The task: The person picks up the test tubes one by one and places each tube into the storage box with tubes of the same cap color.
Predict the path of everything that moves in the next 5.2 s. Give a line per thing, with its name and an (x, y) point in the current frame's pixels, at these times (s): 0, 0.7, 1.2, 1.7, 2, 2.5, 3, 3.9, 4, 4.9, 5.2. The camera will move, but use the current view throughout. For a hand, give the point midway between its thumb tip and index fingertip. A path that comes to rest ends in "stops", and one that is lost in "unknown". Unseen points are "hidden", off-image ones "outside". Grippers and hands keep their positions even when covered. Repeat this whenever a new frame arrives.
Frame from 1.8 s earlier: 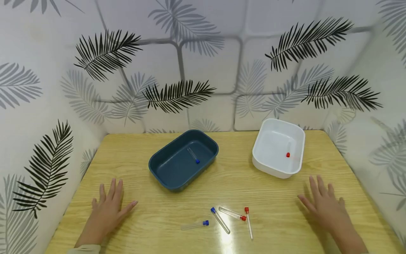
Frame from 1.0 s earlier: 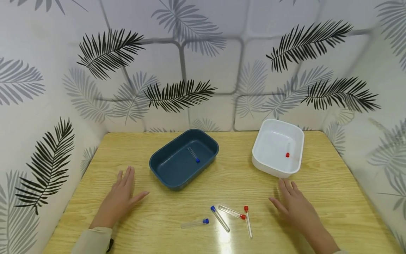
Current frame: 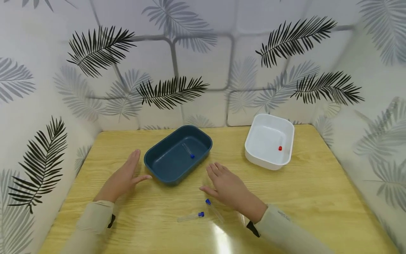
dark blue storage box: (178, 155) (178, 154) (180, 153) (181, 151) (183, 151) stops
left hand: (150, 161) (154, 159) (159, 159) (161, 161) (162, 163) (167, 166) (171, 168) (171, 171) (171, 171) (170, 172) (173, 165)
right hand: (205, 174) (185, 170) (187, 168) (190, 166) (193, 166) (198, 164) (202, 162) (203, 161) (203, 161) (203, 162) (209, 157)

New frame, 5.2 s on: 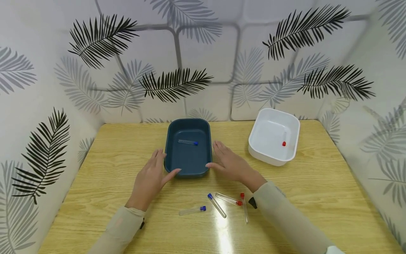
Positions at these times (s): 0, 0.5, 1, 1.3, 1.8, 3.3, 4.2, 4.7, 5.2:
white storage box: (274, 137) (274, 137) (274, 137) (274, 137) (275, 136) (258, 139) (248, 141) (243, 142) (243, 144)
left hand: (175, 159) (209, 150) (244, 149) (254, 148) (259, 143) (243, 148) (233, 155) (230, 158) (229, 158)
right hand: (212, 152) (253, 142) (286, 137) (286, 137) (281, 146) (269, 149) (260, 151) (257, 152) (258, 154)

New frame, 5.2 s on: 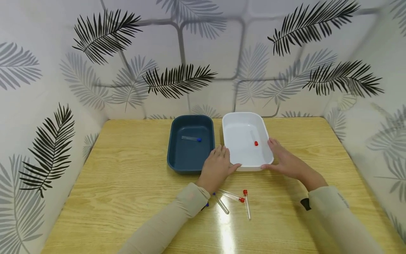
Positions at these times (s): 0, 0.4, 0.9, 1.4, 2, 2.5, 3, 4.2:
right hand: (261, 151) (262, 153) (269, 154) (252, 186) (246, 192) (244, 191) (244, 191) (247, 188)

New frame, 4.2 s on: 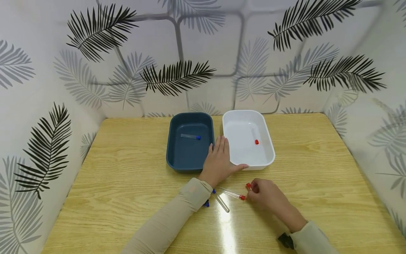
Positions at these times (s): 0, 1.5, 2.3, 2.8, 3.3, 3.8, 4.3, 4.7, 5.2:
red-capped test tube: (252, 196) (274, 162) (268, 145) (261, 144) (252, 146) (245, 150) (243, 152) stops
right hand: (248, 186) (267, 157) (262, 141) (254, 141) (245, 143) (238, 146) (237, 147) stops

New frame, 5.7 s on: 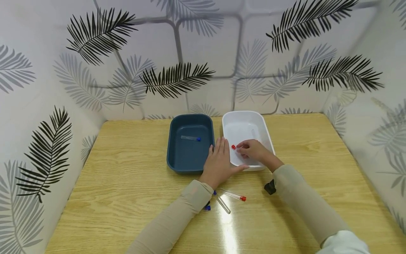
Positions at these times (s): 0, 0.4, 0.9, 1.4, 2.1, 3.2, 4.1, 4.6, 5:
red-capped test tube: (233, 195) (233, 195) (233, 195) (233, 195) (233, 195) (232, 194) (234, 196) (240, 196) (252, 188)
right hand: (236, 148) (237, 142) (251, 138) (271, 150) (259, 174) (232, 190) (233, 191) (240, 190) (252, 184)

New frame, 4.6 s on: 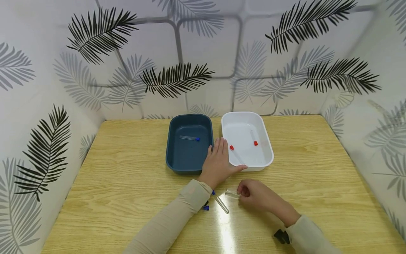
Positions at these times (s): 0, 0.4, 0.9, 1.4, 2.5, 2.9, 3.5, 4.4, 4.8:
red-capped test tube: (239, 196) (251, 188) (263, 173) (266, 157) (256, 127) (247, 121) (242, 123) (235, 133) (235, 133)
right hand: (239, 190) (251, 184) (261, 173) (263, 159) (251, 127) (243, 121) (240, 124) (234, 133) (234, 134)

